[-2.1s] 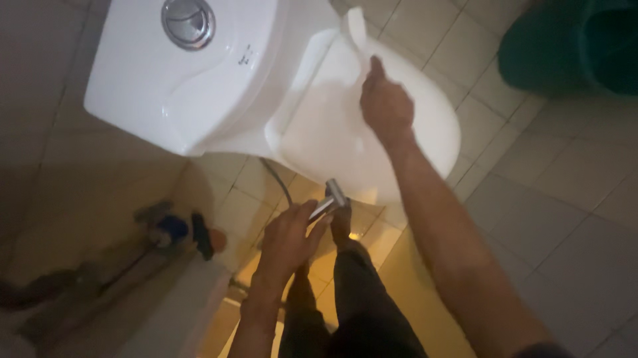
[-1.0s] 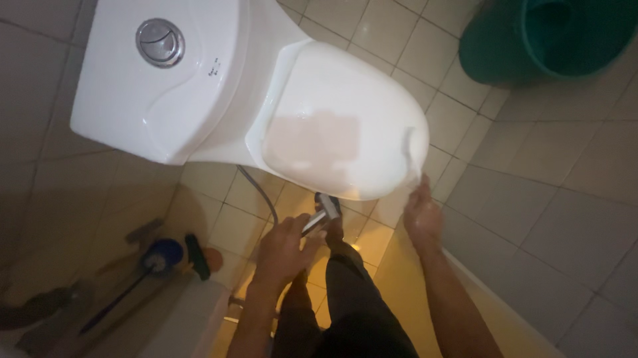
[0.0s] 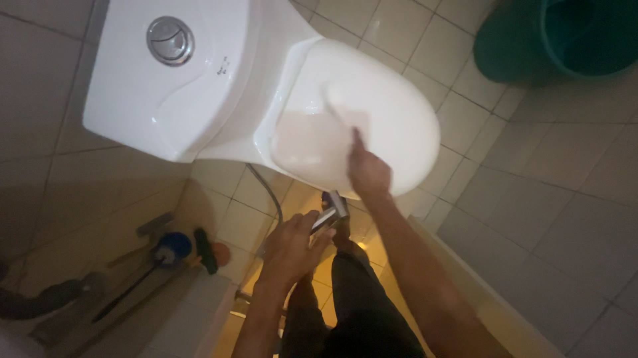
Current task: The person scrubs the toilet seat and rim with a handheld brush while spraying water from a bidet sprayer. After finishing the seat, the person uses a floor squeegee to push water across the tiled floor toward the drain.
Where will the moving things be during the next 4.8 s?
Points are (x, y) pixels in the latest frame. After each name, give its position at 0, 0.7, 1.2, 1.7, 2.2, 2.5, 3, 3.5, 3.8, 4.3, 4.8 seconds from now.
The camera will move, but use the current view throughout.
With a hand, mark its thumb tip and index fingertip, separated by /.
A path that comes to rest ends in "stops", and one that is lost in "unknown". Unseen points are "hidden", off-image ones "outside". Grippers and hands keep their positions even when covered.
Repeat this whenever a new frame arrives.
white handheld scrub brush: (339, 107) (406, 83) (368, 50) (423, 136) (288, 93) (356, 146) (371, 176) (320, 164) (409, 191) (371, 196) (415, 202)
chrome bidet sprayer: (330, 213) (348, 204) (339, 197) (342, 197) (301, 205) (308, 222) (319, 257) (306, 269) (330, 271) (358, 269) (366, 275)
left hand: (331, 233)/(316, 216) (351, 224)/(336, 206) (339, 218)/(324, 199) (342, 218)/(329, 200) (301, 225)/(289, 205) (307, 244)/(296, 226) (315, 279)/(307, 257) (303, 289)/(294, 267) (326, 290)/(318, 266) (354, 287)/(346, 264) (362, 295)/(354, 273)
right hand: (351, 150)/(358, 127) (399, 123)/(412, 106) (375, 91)/(382, 71) (413, 170)/(427, 160) (303, 141)/(307, 116) (366, 191)/(375, 170) (366, 213)/(380, 196) (327, 206)/(335, 185) (399, 229)/(413, 213) (368, 240)/(382, 220) (401, 237)/(419, 224)

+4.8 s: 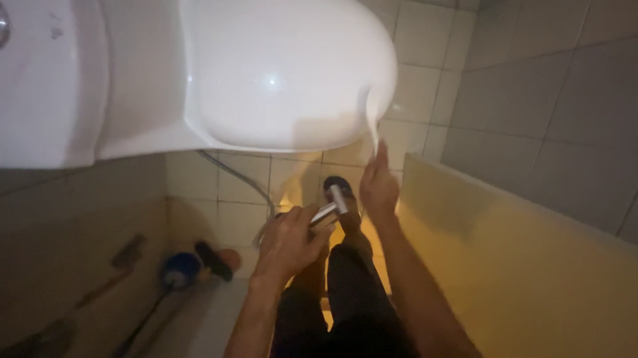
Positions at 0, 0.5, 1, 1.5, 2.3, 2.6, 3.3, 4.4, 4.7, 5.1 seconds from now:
white handheld scrub brush: (372, 114) (396, 108) (406, 96) (392, 99) (420, 75) (436, 54) outside (441, 2) outside (423, 16)
chrome bidet sprayer: (330, 208) (362, 200) (370, 200) (379, 173) (413, 144) (432, 123) (451, 86) (446, 97) (441, 96) (421, 110)
left hand: (330, 230)/(317, 210) (362, 219)/(349, 196) (373, 216)/(359, 194) (380, 191)/(367, 172) (415, 161)/(400, 140) (433, 139)/(417, 123) (456, 103)/(433, 94) (451, 111)/(427, 96) (448, 113)/(422, 99) (427, 127)/(404, 113)
right hand: (370, 159)/(386, 139) (388, 158)/(405, 140) (403, 137)/(415, 118) (386, 152)/(403, 125) (430, 114)/(435, 96) (450, 94)/(452, 77) outside (470, 35)/(465, 25) outside (441, 60)/(444, 39)

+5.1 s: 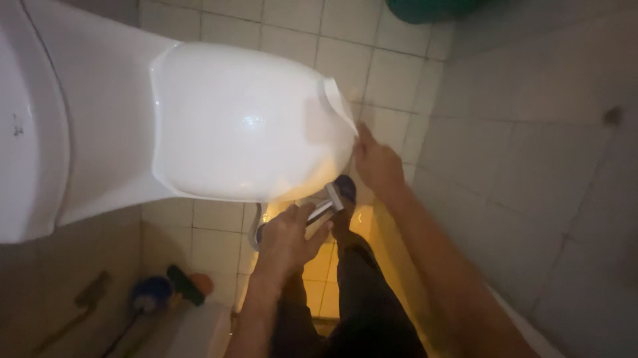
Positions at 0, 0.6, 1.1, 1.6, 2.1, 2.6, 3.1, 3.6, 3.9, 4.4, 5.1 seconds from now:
white handheld scrub brush: (339, 104) (338, 211) (358, 147) (361, 195) (360, 172) (330, 227) (339, 158) (235, 223) (177, 258) outside outside
chrome bidet sprayer: (326, 206) (303, 258) (315, 263) (337, 257) (339, 257) (316, 268) (310, 269) (266, 279) (242, 288) (134, 303) (106, 257)
left hand: (329, 224)/(313, 206) (301, 280)/(290, 263) (317, 283)/(303, 262) (342, 278)/(324, 256) (342, 279)/(326, 256) (319, 288)/(303, 267) (312, 289)/(297, 266) (269, 302)/(254, 280) (247, 317)/(231, 290) (141, 334)/(118, 308) (110, 291)/(111, 266)
right hand: (357, 144)/(361, 122) (340, 231)/(350, 214) (368, 165)/(374, 147) (356, 212)/(365, 193) (360, 198)/(369, 179) (341, 246)/(347, 225) (351, 181)/(362, 160) (284, 226)/(282, 203) (258, 242)/(252, 219) (99, 219)/(82, 199) outside

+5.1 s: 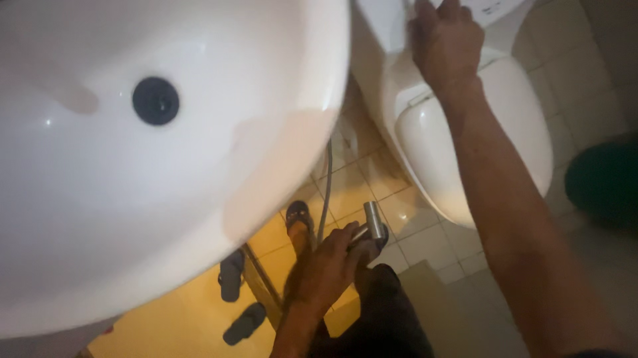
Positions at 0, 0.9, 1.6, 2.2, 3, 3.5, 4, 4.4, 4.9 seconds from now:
white handheld scrub brush: (410, 10) hidden hidden hidden hidden (314, 53) stops
chrome bidet sprayer: (369, 226) (314, 250) (212, 263) (245, 279) (304, 310) (336, 338) (315, 335) outside outside
long-handled floor squeegee: hidden hidden (24, 132) (88, 155) (267, 306) outside outside outside outside
left hand: (359, 250)/(353, 227) (315, 255)/(304, 230) (224, 270)/(220, 258) (249, 292)/(246, 275) (295, 319)/(296, 302) (320, 341)/(327, 329) (299, 342)/(311, 333) outside/(310, 355) outside
right hand: (418, 26)/(421, 12) (309, 199)/(306, 177) (38, 154)/(32, 112) (64, 154)/(80, 154) (256, 308)/(248, 302) outside outside outside outside

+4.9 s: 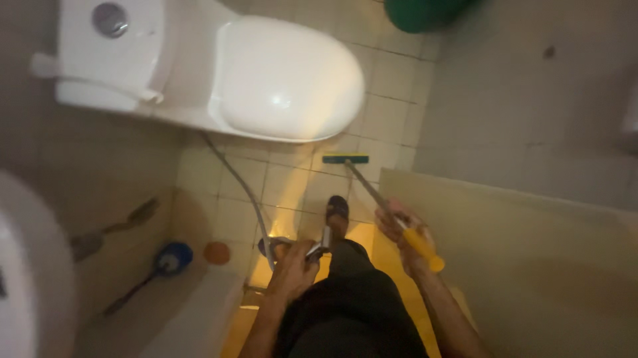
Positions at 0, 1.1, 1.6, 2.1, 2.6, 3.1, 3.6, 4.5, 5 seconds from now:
chrome bidet sprayer: (320, 245) (360, 228) (378, 191) (370, 221) (363, 231) (364, 221) (354, 228) (356, 230) (367, 233)
long-handled floor squeegee: (384, 205) (384, 263) (398, 133) (389, 214) (387, 199) (389, 171) (378, 249) (384, 163) (399, 177)
left hand: (313, 263)/(312, 247) (358, 241)/(350, 225) (374, 200)/(363, 192) (365, 231)/(353, 222) (359, 239)/(355, 224) (361, 230)/(355, 219) (352, 236)/(345, 226) (355, 236)/(346, 225) (363, 240)/(352, 226)
right hand: (401, 220)/(390, 209) (406, 338)/(411, 325) (409, 195)/(411, 189) (408, 302)/(412, 285) (402, 258)/(406, 248) (401, 248)/(408, 235) (401, 333)/(410, 314) (395, 238)/(402, 228) (405, 268)/(412, 256)

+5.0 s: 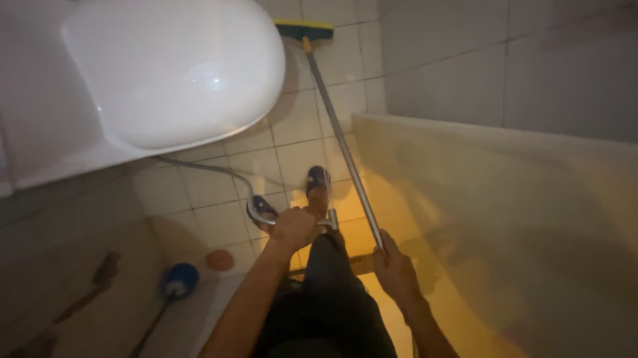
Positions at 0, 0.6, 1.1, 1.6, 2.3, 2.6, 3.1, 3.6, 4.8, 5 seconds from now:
chrome bidet sprayer: (327, 221) (331, 213) (332, 197) (331, 194) (326, 200) (322, 204) (319, 217) (303, 244) (326, 261) (329, 258)
long-handled floor squeegee: (343, 144) (346, 151) (350, 147) (335, 155) (360, 217) (338, 158) (330, 122) (338, 230) (346, 157) (343, 161)
left hand: (325, 231)/(310, 217) (326, 223)/(315, 206) (331, 210)/(327, 197) (331, 206)/(323, 197) (324, 214)/(310, 209) (320, 218)/(311, 207) (319, 232)/(303, 228) (303, 255)/(295, 246) (323, 272)/(313, 258) (326, 270)/(313, 255)
right hand: (376, 248)/(383, 228) (376, 256)/(382, 239) (371, 243)/(379, 224) (362, 247)/(369, 226) (404, 314)/(405, 294) (383, 259)/(384, 244) (377, 226)/(380, 205) (380, 329)/(385, 309) (366, 259)/(374, 237) (362, 262)/(369, 244)

